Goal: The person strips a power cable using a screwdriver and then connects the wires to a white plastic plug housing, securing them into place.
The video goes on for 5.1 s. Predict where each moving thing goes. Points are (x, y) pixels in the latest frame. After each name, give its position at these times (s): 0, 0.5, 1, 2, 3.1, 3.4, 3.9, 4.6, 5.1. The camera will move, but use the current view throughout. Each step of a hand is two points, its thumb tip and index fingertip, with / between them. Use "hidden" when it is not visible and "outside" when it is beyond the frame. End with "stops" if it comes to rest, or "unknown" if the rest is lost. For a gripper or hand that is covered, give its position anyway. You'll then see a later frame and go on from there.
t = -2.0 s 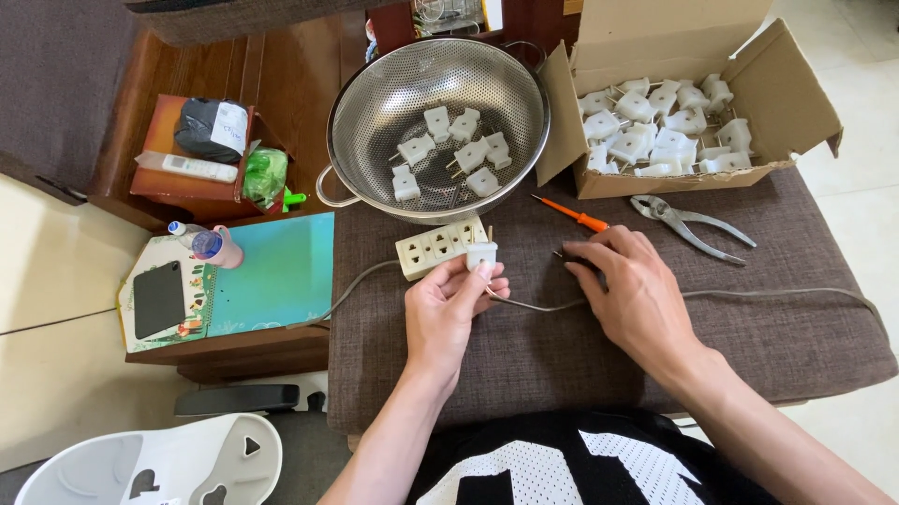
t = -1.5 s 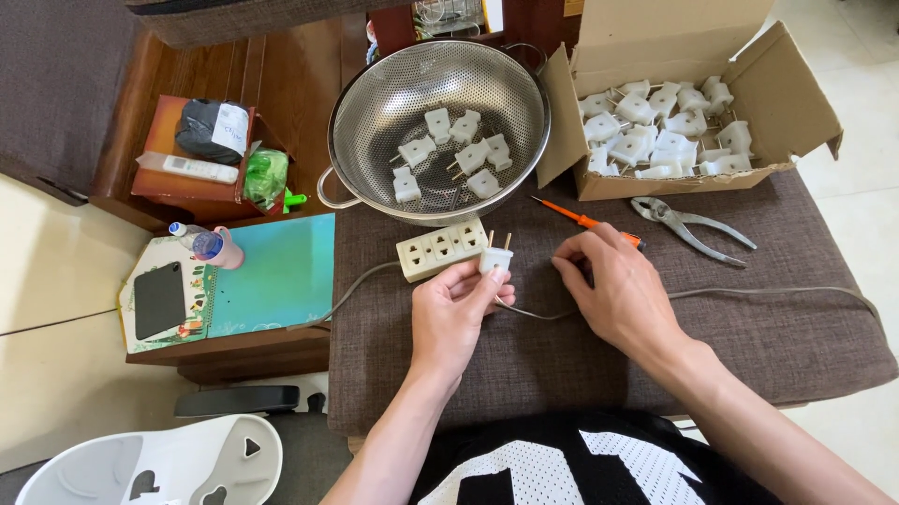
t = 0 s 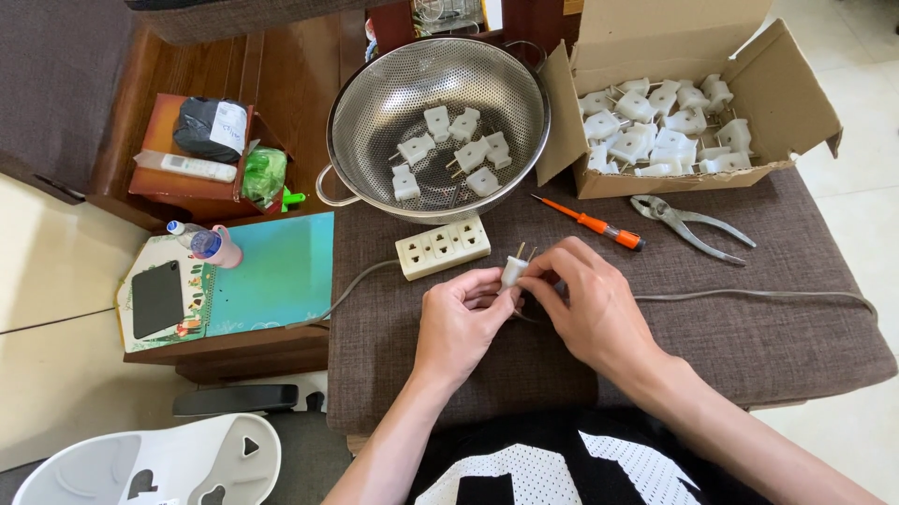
white two-pin plug: (514, 271) (491, 255) (474, 248) (479, 248) (491, 261) stops
orange screwdriver: (593, 224) (593, 224) (597, 238) (559, 262) (567, 264) (568, 268) stops
grey power cable: (688, 295) (699, 293) (607, 293) (709, 289) (722, 288) (725, 287) (717, 292) stops
left hand: (522, 292)/(511, 269) (492, 266)/(491, 258) (474, 261)/(472, 254) (481, 260)/(483, 256) (497, 277)/(495, 272) (499, 279)/(497, 274) (498, 280)/(496, 277) (495, 280)/(485, 262) (496, 279)/(483, 256)
right hand: (528, 281)/(531, 277) (570, 248)/(574, 222) (615, 251)/(621, 240) (562, 260)/(560, 250) (570, 252)/(590, 266) (570, 248)/(599, 276) (578, 273)/(592, 249) (573, 286)/(578, 270) (575, 264)/(581, 285)

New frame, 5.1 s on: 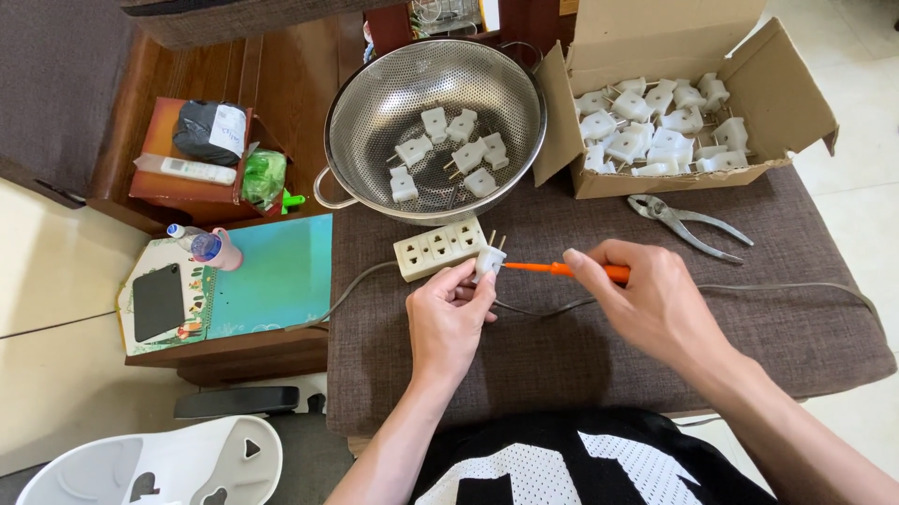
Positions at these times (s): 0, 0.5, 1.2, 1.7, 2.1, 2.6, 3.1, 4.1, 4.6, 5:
orange screwdriver: (562, 269) (562, 270) (560, 282) (550, 285) stops
grey power cable: (707, 288) (707, 286) (696, 287) (691, 290) stops
right hand: (572, 262)/(577, 283) (565, 269)/(570, 280) (567, 294)/(567, 281) (564, 277)/(562, 312) (554, 290)/(554, 296) (564, 298)/(562, 293) (569, 289)/(558, 302) (567, 291)/(556, 299) (568, 288)/(559, 299) (567, 284)/(560, 306)

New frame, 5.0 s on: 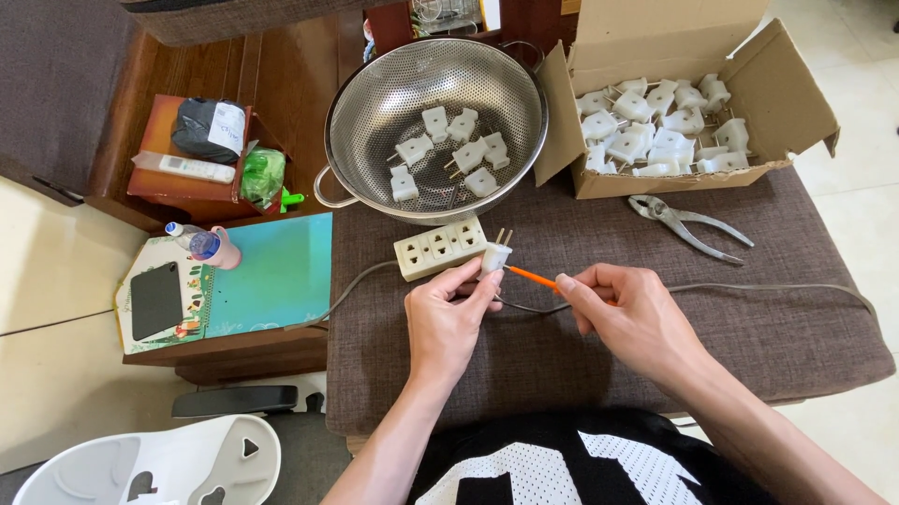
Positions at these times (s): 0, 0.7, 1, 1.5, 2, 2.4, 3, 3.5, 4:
white two-pin plug: (496, 258) (468, 210) (457, 214) (431, 201) (410, 206) (417, 201) (441, 201) (489, 214) (503, 249)
orange screwdriver: (549, 283) (596, 245) (599, 232) (584, 242) (569, 256) (573, 250) (589, 243) (603, 256) (620, 270)
grey power cable: (688, 286) (725, 264) (737, 263) (728, 287) (717, 304) (720, 295) (715, 271) (691, 265) (698, 295)
left hand: (502, 276)/(487, 252) (479, 224)/(474, 214) (472, 224)/(463, 212) (444, 218)/(433, 212) (438, 217)/(431, 197) (439, 209)/(433, 187) (447, 211)/(451, 191) (502, 232)/(492, 211) (516, 248)/(492, 233)
right hand: (568, 285)/(561, 306) (605, 263)/(602, 244) (607, 244)/(595, 221) (594, 253)/(579, 240) (578, 266)/(566, 260) (584, 259)/(578, 244) (595, 259)/(593, 236) (532, 262)/(530, 245) (554, 263)/(543, 262)

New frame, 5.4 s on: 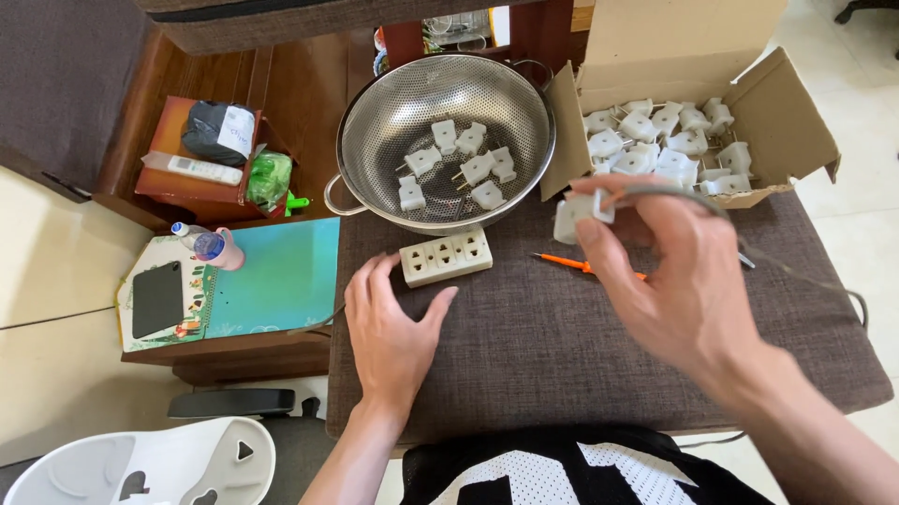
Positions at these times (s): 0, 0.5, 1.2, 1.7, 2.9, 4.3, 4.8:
white two-pin plug: (580, 217) (526, 263) (509, 259) (515, 262) (501, 261) stops
grey power cable: (730, 231) (677, 272) (675, 263) (674, 269) (684, 274) stops
cream power strip: (445, 257) (473, 281) (474, 281) (477, 279) (471, 271) stops
left hand: (453, 288)/(396, 258) (469, 306)/(430, 261) (472, 304)/(431, 262) (474, 304)/(432, 262) (459, 334)/(457, 359) (512, 318)/(516, 306) (508, 321)/(514, 310)
right hand: (592, 222)/(596, 227) (528, 271)/(530, 262) (508, 267)/(512, 265) (509, 276)/(518, 277) (569, 309)/(569, 341) (523, 307)/(526, 303) (523, 307)/(526, 303)

